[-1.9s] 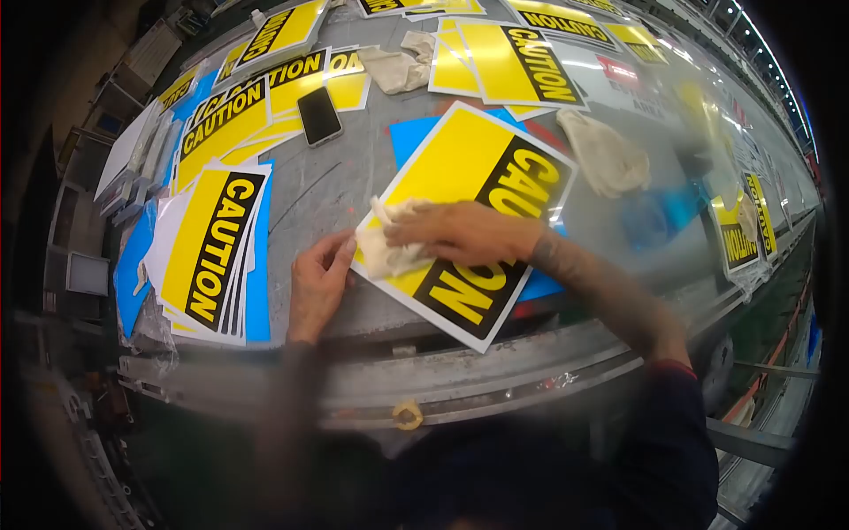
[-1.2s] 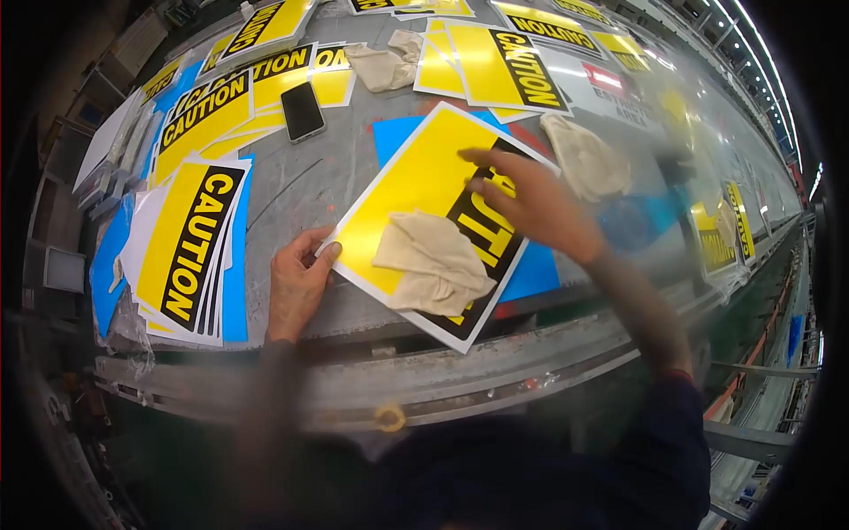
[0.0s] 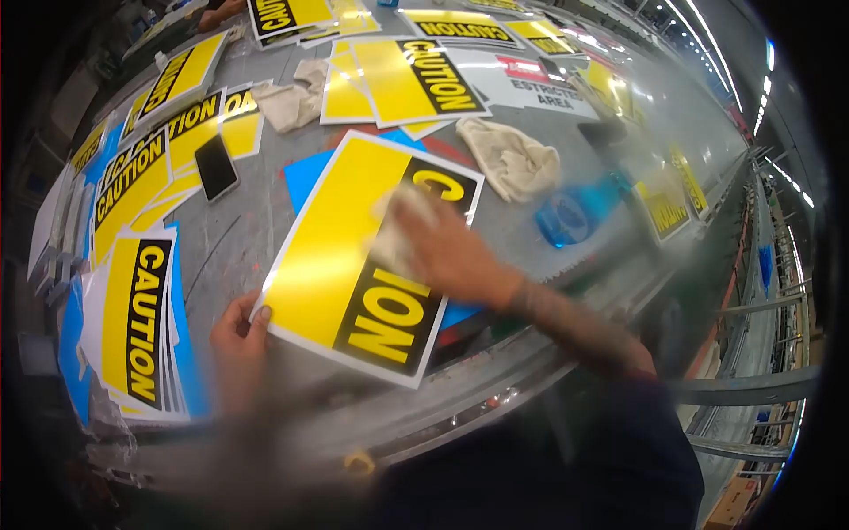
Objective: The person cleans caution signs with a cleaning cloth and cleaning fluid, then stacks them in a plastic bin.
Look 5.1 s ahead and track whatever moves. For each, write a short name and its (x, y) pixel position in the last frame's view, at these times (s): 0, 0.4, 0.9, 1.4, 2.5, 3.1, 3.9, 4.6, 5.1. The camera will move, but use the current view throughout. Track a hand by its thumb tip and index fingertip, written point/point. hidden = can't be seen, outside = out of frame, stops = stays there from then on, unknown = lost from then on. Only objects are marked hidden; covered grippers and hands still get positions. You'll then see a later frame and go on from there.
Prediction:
cream cleaning cloth: (402, 228) (439, 220) (449, 218) (413, 173) (329, 177) (314, 281) (417, 188) (390, 233) (382, 252)
yellow caution sign: (371, 252) (371, 250) (372, 250) (366, 249) (358, 263) (362, 254) (366, 260) (368, 254) (333, 277)
right hand: (403, 252)/(394, 209) (444, 234)/(445, 194) (446, 231)/(455, 201) (416, 187)/(416, 159) (335, 193)/(328, 162) (340, 299)/(303, 279) (425, 215)/(410, 181) (393, 252)/(395, 204) (421, 190)/(405, 164)

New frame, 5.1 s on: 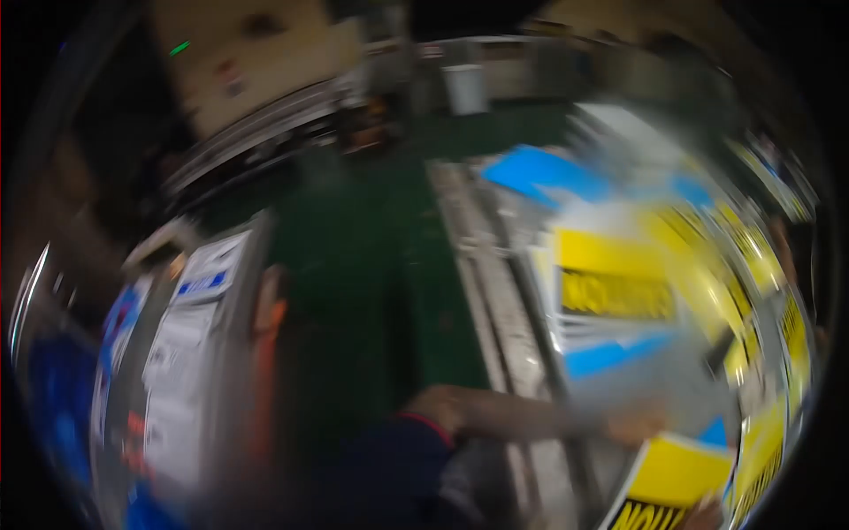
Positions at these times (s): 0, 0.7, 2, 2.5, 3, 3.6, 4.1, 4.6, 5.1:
cream cleaning cloth: (673, 513) (660, 511) (626, 485) (639, 485) (613, 509) (708, 509) (709, 508) outside (621, 516)
yellow caution sign: (670, 488) (671, 484) (677, 499) (671, 504) (673, 503) (674, 507) (676, 508) (673, 506) (678, 513)
right hand: (685, 518)/(707, 501) (652, 517)/(676, 491) (639, 482)/(644, 482) (645, 480)/(643, 490) (624, 503)/(629, 505) (716, 496)/(711, 504) (727, 497)/(721, 504) (716, 520)/(710, 529) (630, 512)/(635, 511)

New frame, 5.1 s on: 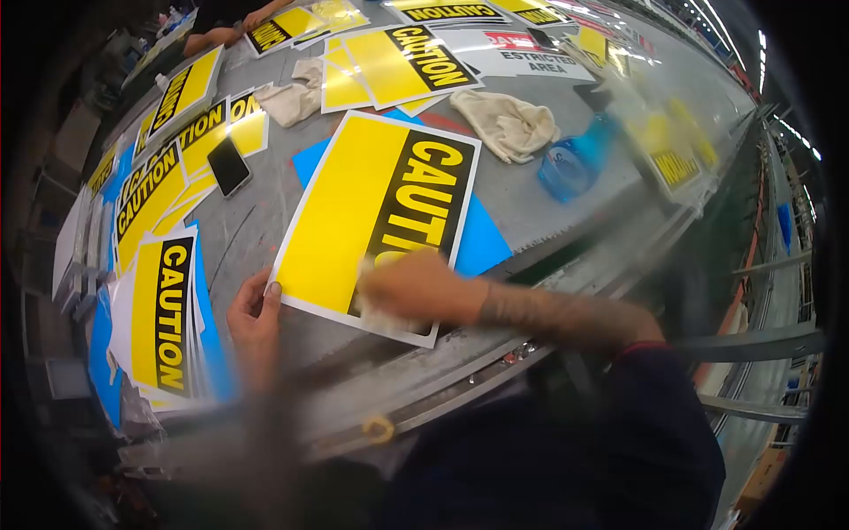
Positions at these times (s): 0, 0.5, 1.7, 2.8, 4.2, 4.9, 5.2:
cream cleaning cloth: (379, 302) (443, 159) (497, 188) (360, 289) (420, 184) (381, 288) (420, 279)
yellow caution sign: (379, 221) (381, 219) (176, 316) (166, 323) stops
left hand: (276, 283)/(275, 270) (305, 280)/(297, 262) (137, 391)/(120, 382) (307, 283)/(286, 248) stops
right hand: (374, 293)/(376, 281) (436, 144)/(448, 147) (493, 171)/(475, 170) (379, 302)/(347, 260) (430, 213)/(427, 178) (416, 300)/(389, 266) (439, 309)/(422, 267)

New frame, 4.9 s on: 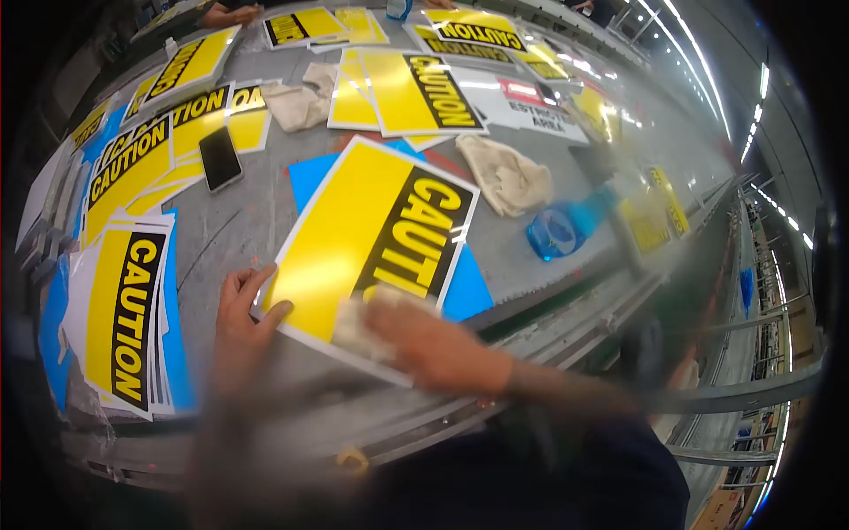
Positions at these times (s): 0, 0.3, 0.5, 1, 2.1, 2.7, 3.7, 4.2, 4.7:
cream cleaning cloth: (369, 323) (407, 318) (428, 295) (407, 341) (374, 191) (455, 162) (292, 235) (318, 194) (397, 182)
left hand: (286, 307)/(270, 268) (286, 306)/(271, 267) (287, 306)/(272, 268) (288, 303)/(273, 266) (269, 305)/(269, 276) (265, 305)/(265, 274) (235, 294)/(241, 269) (230, 295)/(235, 281) (235, 302)/(239, 288)
right hand: (402, 339)/(380, 303) (423, 351)/(411, 307) (435, 342)/(420, 302) (423, 377)/(399, 338) (376, 235)/(362, 201) (440, 188)/(437, 166) (321, 266)/(299, 233) (332, 211)/(323, 186) (400, 201)/(401, 171)

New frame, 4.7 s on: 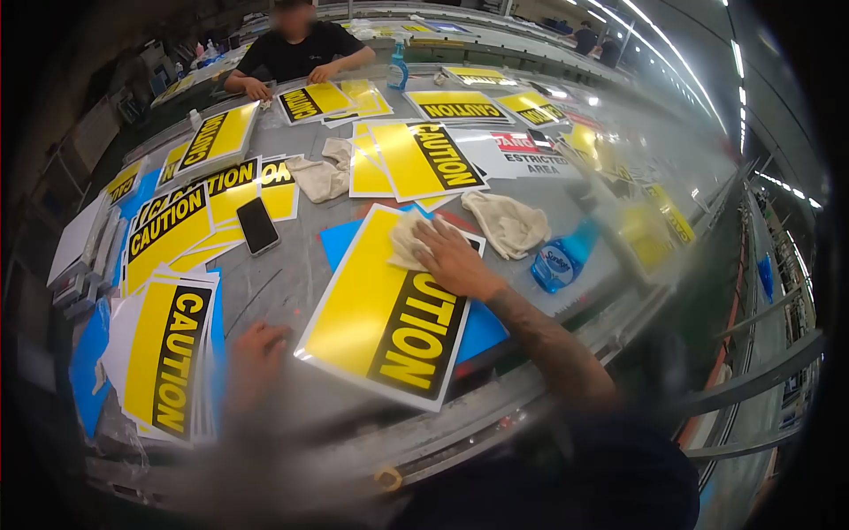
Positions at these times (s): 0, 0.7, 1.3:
cream cleaning cloth: (413, 240) (446, 242) (445, 238)
right hand: (417, 256)/(415, 231) (450, 261)/(453, 234) (449, 258)/(452, 233)

